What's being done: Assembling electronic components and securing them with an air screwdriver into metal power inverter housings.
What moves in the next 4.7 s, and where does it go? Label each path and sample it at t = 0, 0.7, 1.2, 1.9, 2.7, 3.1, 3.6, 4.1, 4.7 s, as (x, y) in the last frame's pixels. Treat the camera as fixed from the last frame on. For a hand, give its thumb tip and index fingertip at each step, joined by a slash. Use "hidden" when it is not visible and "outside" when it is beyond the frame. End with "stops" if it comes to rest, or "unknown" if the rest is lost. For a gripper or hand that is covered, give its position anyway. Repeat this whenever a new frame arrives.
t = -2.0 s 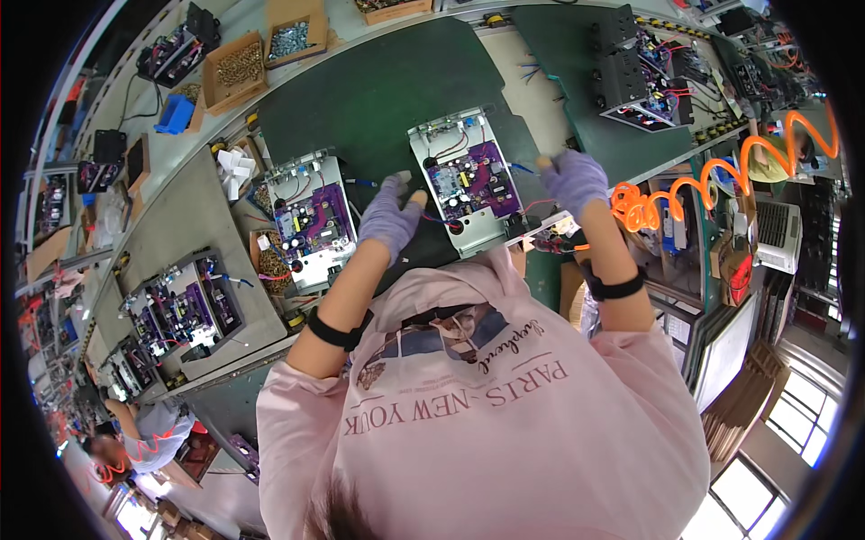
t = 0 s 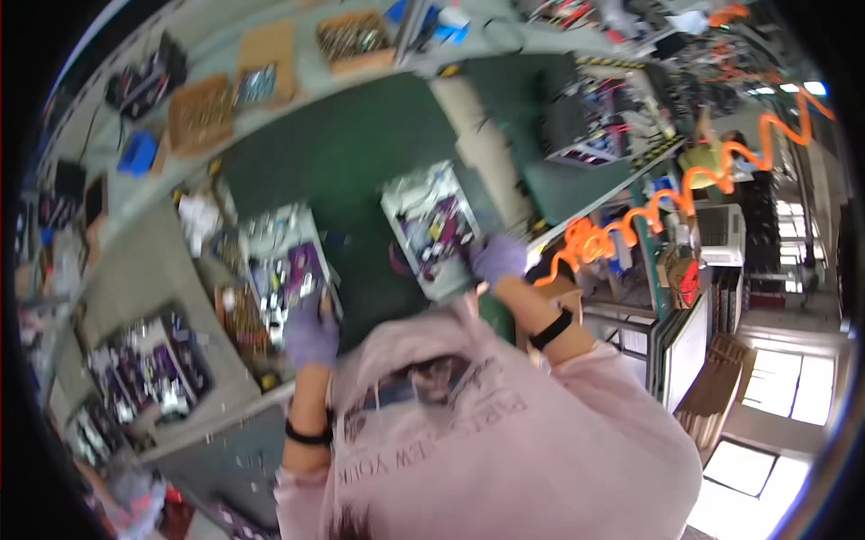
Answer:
open inverter housing with purple circuit board: (286, 270) (276, 280) (284, 284) (282, 286) (279, 286) (281, 284) (281, 279) (284, 282) (286, 288)
left hand: (325, 300)/(318, 288) (323, 305)/(306, 293) (326, 308)/(321, 292) (322, 322)/(312, 306) (309, 325)/(305, 318) (295, 317)/(289, 309) (296, 316)/(289, 307) (298, 316)/(290, 307) (374, 266)/(373, 245)
right hand: (479, 240)/(488, 247) (458, 242)/(470, 250) (471, 237)/(475, 245) (351, 316)/(340, 298) (330, 314)/(326, 304) (344, 302)/(335, 296) (345, 297)/(343, 291) (334, 307)/(342, 300) (475, 274)/(505, 260)

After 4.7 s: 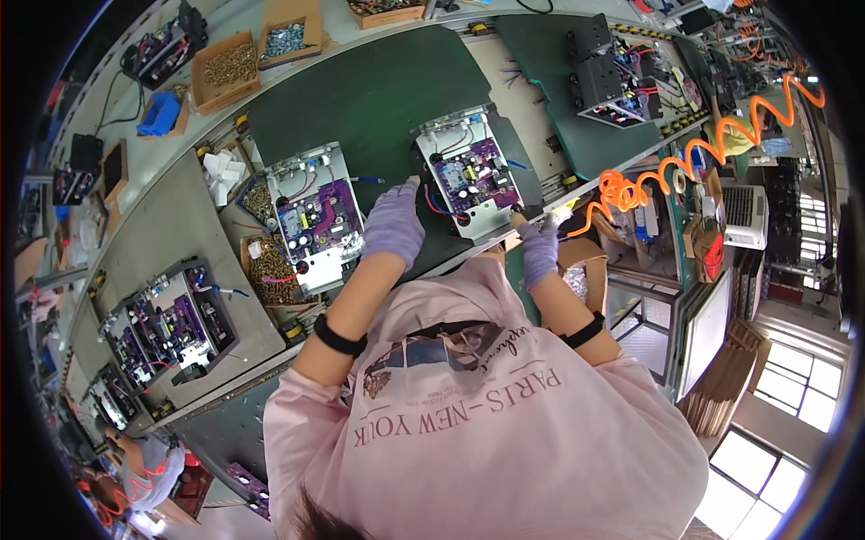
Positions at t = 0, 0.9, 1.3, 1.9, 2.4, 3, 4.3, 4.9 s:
open inverter housing with purple circuit board: (469, 173) (480, 150) (474, 154) (470, 152) (468, 150) (479, 145) stops
open inverter housing with purple circuit board: (318, 219) (318, 219) (318, 219) (318, 219) (318, 219) (318, 219) (343, 215) (348, 209)
left hand: (412, 200)/(413, 179) (472, 214)/(468, 204) (458, 186)/(448, 184) (487, 211)/(486, 205) (477, 202)/(477, 195) (474, 193)/(469, 181) (325, 259)/(295, 241) (333, 263)/(299, 260)
right hand: (511, 220)/(542, 210) (488, 221)/(487, 206) (489, 197)/(487, 191) (508, 176)/(509, 174) (504, 177)/(502, 175) (489, 207)/(486, 183) (516, 174)/(512, 165) (524, 162)/(519, 155)

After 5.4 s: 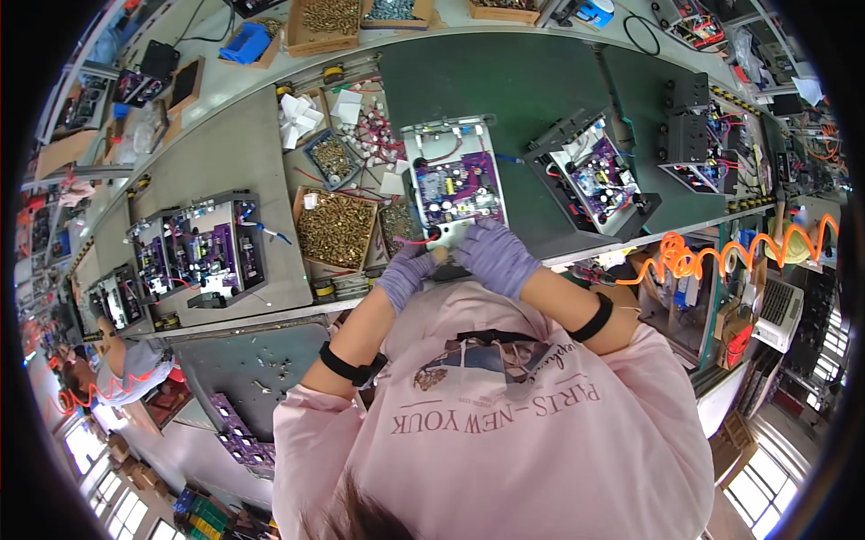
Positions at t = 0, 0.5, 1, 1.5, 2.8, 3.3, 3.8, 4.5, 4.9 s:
open inverter housing with purple circuit board: (456, 182) (491, 181) (505, 183) (497, 187) (495, 177) (498, 179) stops
dark green conveyor pallet: (503, 128) (521, 121) stops
left hand: (438, 251)/(434, 237) (489, 252)/(494, 237) (497, 226)/(494, 211) (468, 208)/(463, 195) (486, 225)/(488, 216) (480, 225)/(479, 218) (461, 156)/(457, 134) stops
right hand: (473, 263)/(463, 254) (518, 265)/(504, 238) (500, 245)/(500, 229) (527, 227)/(528, 216) (523, 221)/(522, 213) (491, 239)/(495, 222) (527, 217)/(524, 208) (519, 226)/(521, 211) (524, 217)/(524, 208)

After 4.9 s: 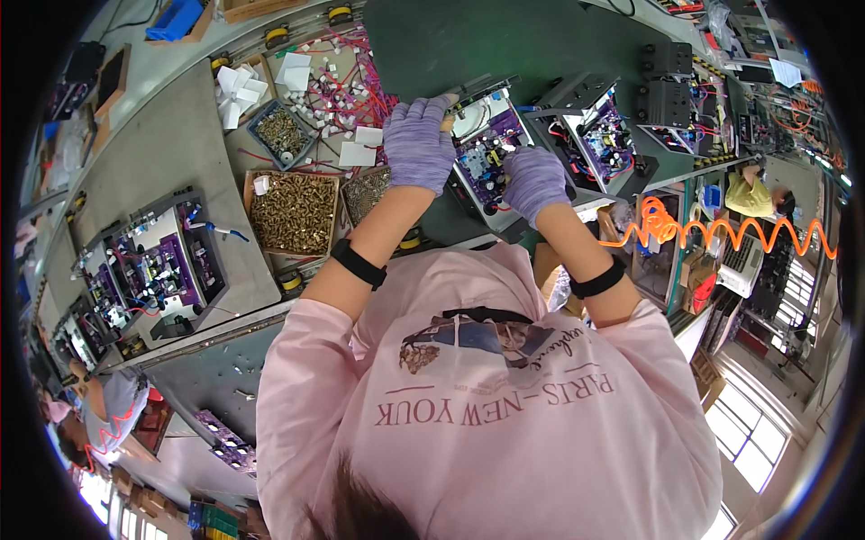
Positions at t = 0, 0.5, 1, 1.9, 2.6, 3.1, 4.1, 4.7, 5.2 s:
open inverter housing with purple circuit board: (492, 151) (486, 153) (489, 156) (514, 148) (490, 148) stops
white sticker sheet with red triangles: (357, 155) (352, 150) (347, 145) (382, 179) (354, 207) (366, 207) (374, 212) (331, 171) (355, 199)
red wires with white connectors: hidden hidden (343, 112) (392, 134) (416, 169) (417, 173) (426, 179) (531, 162) (527, 182)
left hand: (444, 119)/(450, 97) (369, 127)/(371, 110) (346, 139)/(345, 129) (388, 189)/(391, 168) (350, 220)/(378, 189) (364, 209)/(388, 194) (369, 223)/(402, 201) (325, 170)/(336, 161) (337, 177)/(368, 195)
right hand: (514, 185)/(513, 174) (511, 197)/(516, 173) (548, 200)/(578, 182) (441, 208)/(434, 169) (533, 165)/(535, 158) (527, 171)/(533, 161) (498, 174)/(489, 151) (547, 180)/(547, 168) (539, 174)/(530, 161)

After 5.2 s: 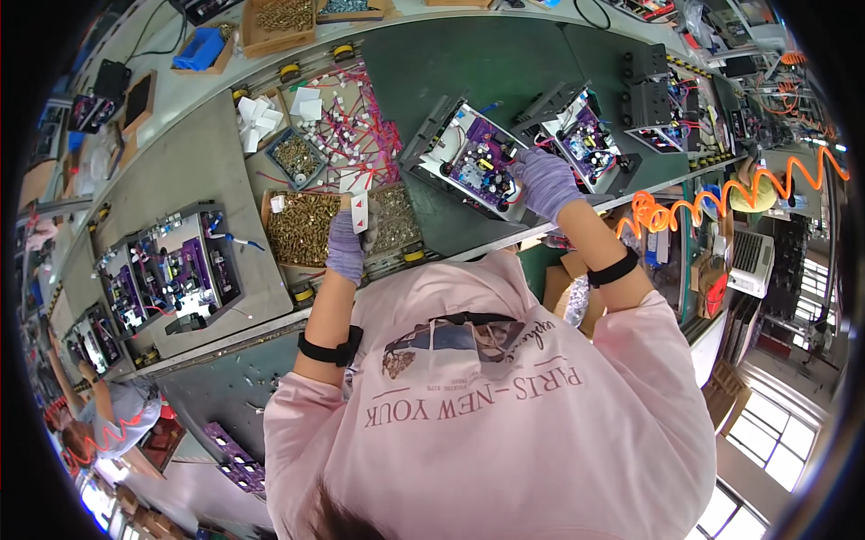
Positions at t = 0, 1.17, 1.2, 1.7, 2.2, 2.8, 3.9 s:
open inverter housing with purple circuit board: (473, 159) (492, 162) (491, 161) (483, 156) (474, 154) (457, 162) (463, 166)
white sticker sheet with red triangles: (359, 212) hidden hidden (358, 220) (323, 232) (350, 239) (442, 218)
left hand: (343, 191)/(371, 208) (350, 204)/(371, 206) (349, 202)/(369, 204) (343, 199)/(363, 199) (313, 228)/(337, 227) (341, 231)/(361, 234) (447, 221)/(439, 210)
right hand: (525, 180)/(517, 169) (531, 180)/(530, 173) (531, 180)/(529, 172) (523, 162)/(522, 155) (508, 161)/(505, 151) (493, 187)/(491, 173) (494, 172)/(478, 177)

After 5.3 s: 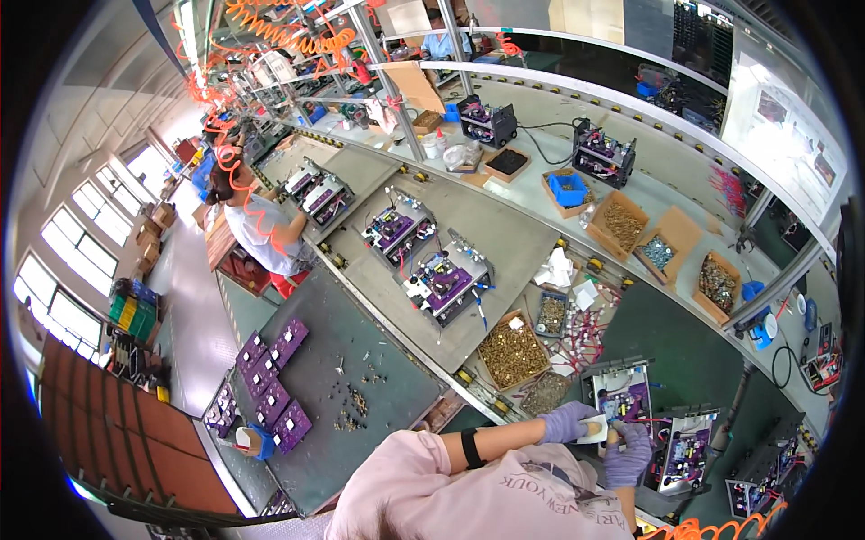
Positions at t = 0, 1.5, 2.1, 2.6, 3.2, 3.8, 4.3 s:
white sticker sheet with red triangles: (592, 429) (574, 431) (572, 428) (579, 426) (540, 399) hidden hidden
left hand: (598, 429)/(598, 424) (581, 428)/(582, 425) (579, 423)/(579, 419) (586, 420)/(585, 417) (542, 397)/(554, 392) (568, 376)/(563, 371) (578, 335)/(573, 330)
right hand: (611, 432)/(617, 425) (699, 468)/(704, 468) (690, 472)/(695, 466) (688, 474)/(691, 471) (686, 487)/(698, 465) (650, 524)/(672, 513) (666, 461)/(686, 447)

